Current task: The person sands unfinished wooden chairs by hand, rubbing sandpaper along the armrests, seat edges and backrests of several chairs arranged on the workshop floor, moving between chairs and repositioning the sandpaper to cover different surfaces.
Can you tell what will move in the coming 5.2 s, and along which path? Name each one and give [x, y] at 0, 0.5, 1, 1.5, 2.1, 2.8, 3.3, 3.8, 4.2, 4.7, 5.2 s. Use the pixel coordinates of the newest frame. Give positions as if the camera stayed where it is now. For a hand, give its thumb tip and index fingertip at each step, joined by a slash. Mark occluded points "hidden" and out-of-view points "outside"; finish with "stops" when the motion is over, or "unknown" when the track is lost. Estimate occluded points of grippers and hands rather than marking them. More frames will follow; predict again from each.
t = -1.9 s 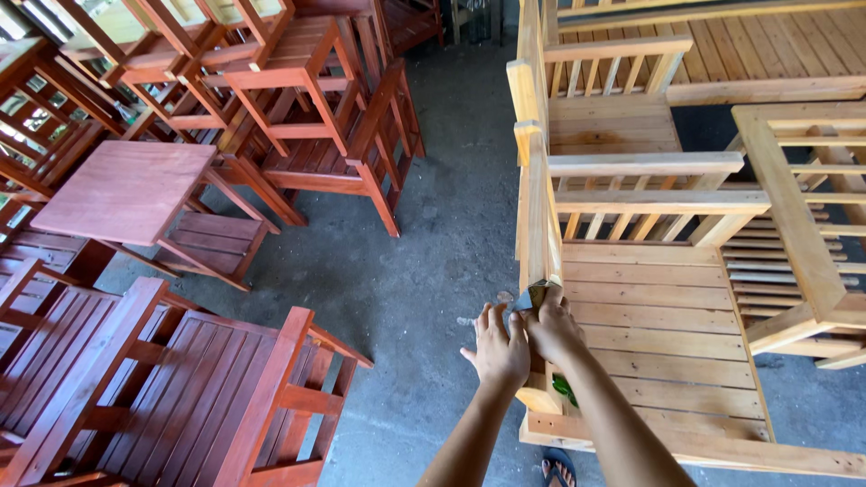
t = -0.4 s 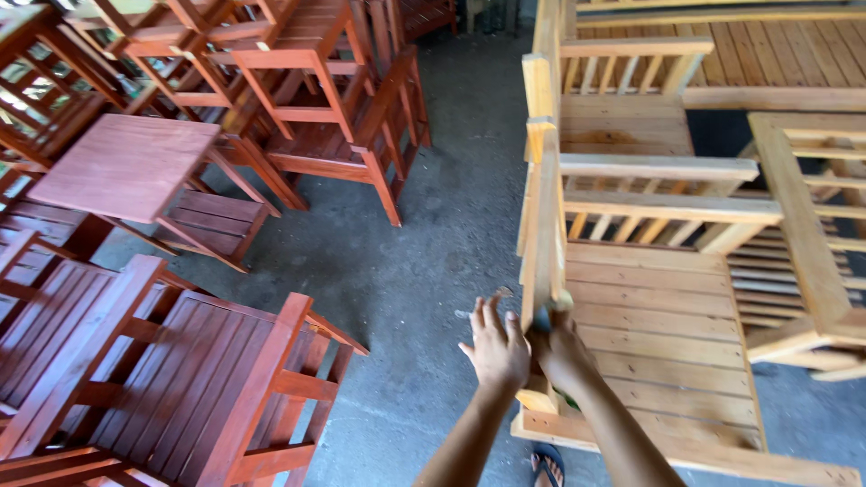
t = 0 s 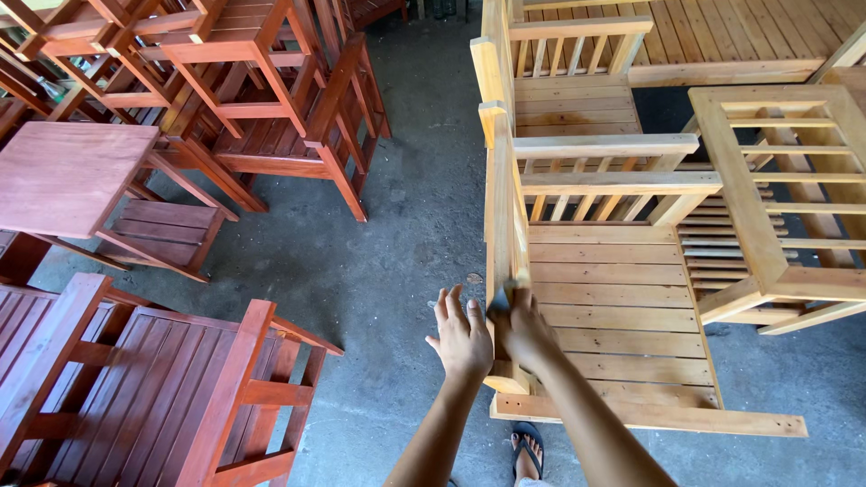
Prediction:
folded sandpaper sheet: [503, 296] [500, 274] [507, 284] [511, 297] [505, 304] [492, 309] [478, 311] [488, 311] [486, 312] [479, 271] [481, 263]
left hand: [470, 300]/[458, 286] [471, 301]/[459, 285] [472, 299]/[459, 283] [471, 298]/[457, 283] [485, 309]/[478, 305] [465, 345]/[472, 341] [487, 339]/[477, 324] [496, 338]/[485, 312] [494, 343]/[486, 319] [488, 306]/[472, 286] [491, 295]/[473, 287]
right hand: [493, 296]/[516, 281] [492, 299]/[521, 285] [485, 311]/[529, 278] [490, 339]/[538, 281] [502, 323]/[516, 301] [485, 346]/[530, 308] [484, 347]/[524, 292] [488, 339]/[521, 281] [490, 349]/[533, 296] [484, 304]/[516, 266] [494, 304]/[531, 264]

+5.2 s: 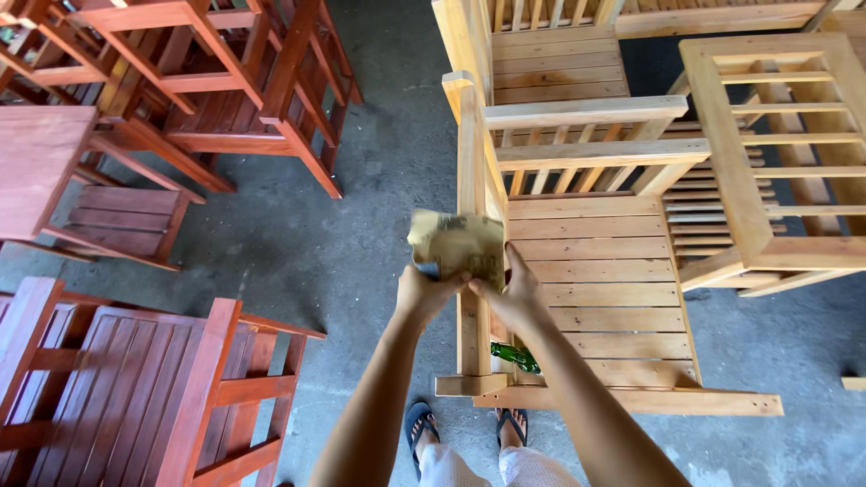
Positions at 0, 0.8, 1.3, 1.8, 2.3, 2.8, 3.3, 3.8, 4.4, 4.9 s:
folded sandpaper sheet: [457, 248] [499, 259] [509, 262] [507, 291] [509, 310] [505, 295] [504, 255] [509, 241] [471, 220] [481, 224]
left hand: [468, 281]/[450, 272] [506, 295]/[490, 279] [514, 299]/[484, 280] [515, 322]/[487, 297] [515, 338]/[482, 310] [512, 331]/[477, 302] [508, 296]/[478, 275] [507, 273]/[477, 267] [485, 246]/[469, 235] [485, 247]/[467, 232]
right hand: [472, 291]/[510, 246] [511, 308]/[544, 260] [521, 312]/[562, 265] [518, 317]/[556, 273] [519, 335]/[551, 289] [515, 333]/[550, 291] [510, 295]/[536, 259] [522, 263]/[536, 258] [495, 243]/[510, 232] [502, 251]/[518, 236]

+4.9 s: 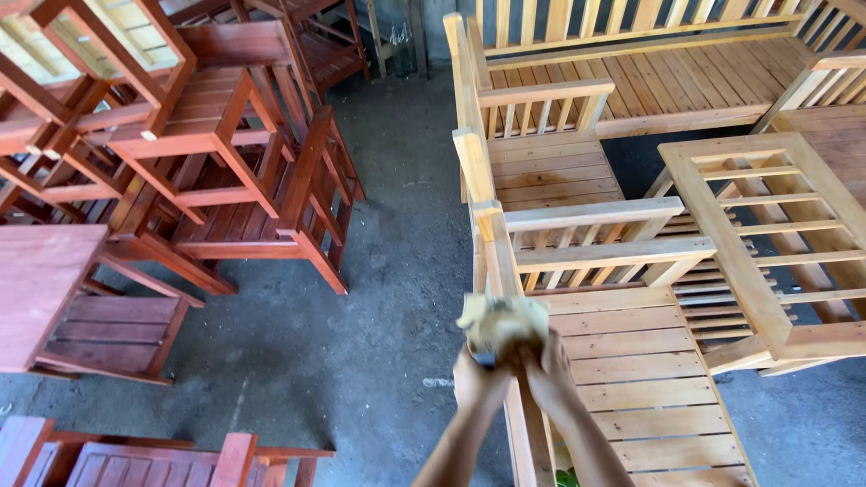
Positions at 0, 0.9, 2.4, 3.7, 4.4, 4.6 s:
folded sandpaper sheet: [503, 326] [499, 292] [490, 247] [489, 285] [492, 296] [494, 290]
left hand: [516, 356]/[493, 338] [514, 320]/[493, 311] [506, 271]/[482, 270] [512, 316]/[482, 303] stops
right hand: [526, 351]/[540, 334] [520, 317]/[528, 300] [514, 263]/[526, 257] [514, 300]/[535, 282] [508, 315]/[511, 289] [521, 317]/[527, 290]

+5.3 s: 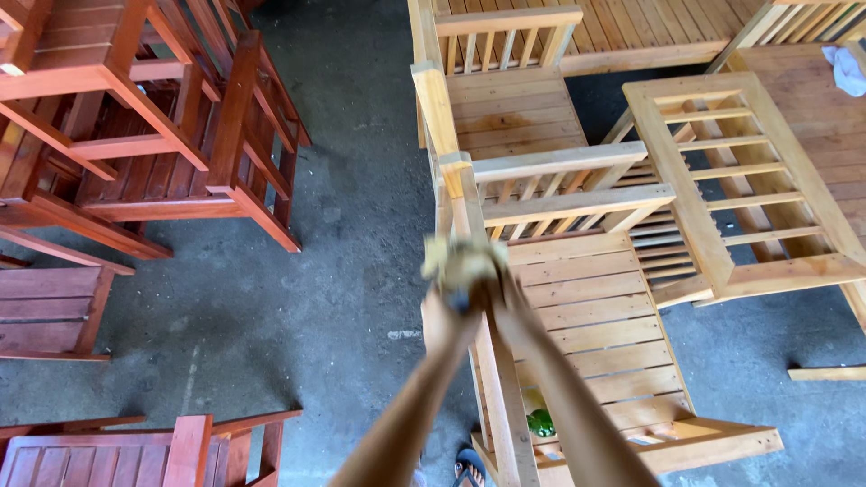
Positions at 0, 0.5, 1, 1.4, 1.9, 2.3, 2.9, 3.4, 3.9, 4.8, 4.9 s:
folded sandpaper sheet: [464, 269] [454, 223] [467, 284] [470, 307] [466, 190] [472, 237] [453, 198] [471, 241] [481, 253] [519, 320] [509, 300]
left hand: [484, 291]/[455, 278] [476, 252]/[442, 252] [489, 311]/[468, 289] [498, 337]/[473, 311] [481, 215]/[452, 211] [490, 258]/[471, 240] [462, 224]/[441, 218] [455, 252]/[456, 207] [499, 237]/[511, 227] [478, 209]/[496, 193] [502, 203]/[516, 200]
right hand: [490, 301]/[489, 269] [481, 236]/[487, 226] [499, 303]/[508, 286] [509, 345]/[497, 310] [487, 202]/[496, 193] [501, 251]/[510, 242] [478, 213]/[486, 213] [492, 247]/[505, 238] [501, 248]/[513, 243] [533, 333]/[566, 324] [526, 315]/[557, 292]

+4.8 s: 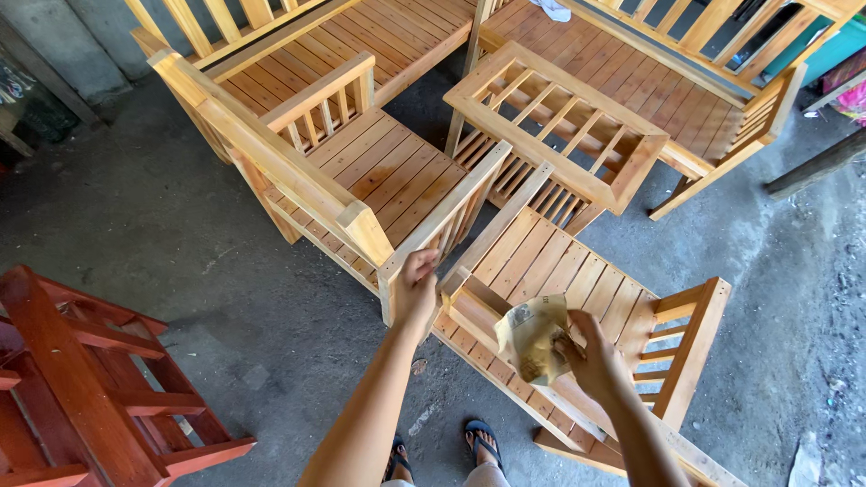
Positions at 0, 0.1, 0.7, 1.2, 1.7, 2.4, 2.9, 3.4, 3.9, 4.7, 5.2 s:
folded sandpaper sheet: [536, 338] [527, 333] [496, 353] [473, 329] [479, 339] [486, 323] [496, 327] [470, 320] [503, 333] [483, 314] [483, 312]
left hand: [436, 277]/[440, 253] [453, 259]/[460, 248] [462, 257]/[465, 262] [466, 254]/[475, 262] [470, 260]/[478, 260] [471, 259]/[480, 257] [469, 255]/[481, 257] [466, 257]/[479, 257] [469, 256]/[483, 261] [467, 261]/[481, 259] [463, 261]/[482, 262]
right hand: [557, 340]/[570, 313] [550, 335]/[559, 300] [486, 428]/[516, 317] [496, 354]/[494, 307] [507, 358]/[488, 311] [495, 344]/[477, 296] [502, 339]/[486, 298] [494, 326]/[481, 289] [503, 341]/[482, 297] [497, 334]/[480, 296] [510, 349]/[492, 290]

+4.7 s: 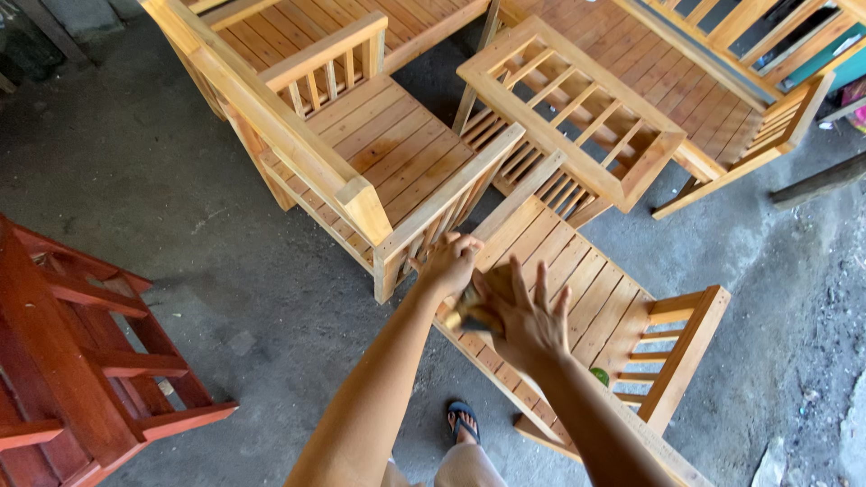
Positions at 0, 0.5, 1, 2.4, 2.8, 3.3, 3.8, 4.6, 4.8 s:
folded sandpaper sheet: [479, 303] [479, 302] [469, 310] [452, 312] [527, 360] [424, 312] [399, 280] [396, 282] [402, 290]
left hand: [466, 246]/[480, 246] [463, 247]/[482, 249] [459, 243]/[469, 239] [422, 244]/[433, 242] [416, 255]/[425, 230] [389, 254]/[393, 229] [388, 249]/[372, 223] [389, 247]/[362, 216] [385, 247]/[358, 216]
right hand: [491, 325]/[477, 285] [503, 342]/[491, 280] [485, 330]/[479, 275] [472, 354]/[470, 292] [518, 381]/[534, 337] [439, 330]/[428, 333] [402, 296]/[387, 294] [392, 300]/[393, 336] [404, 311]/[393, 316]

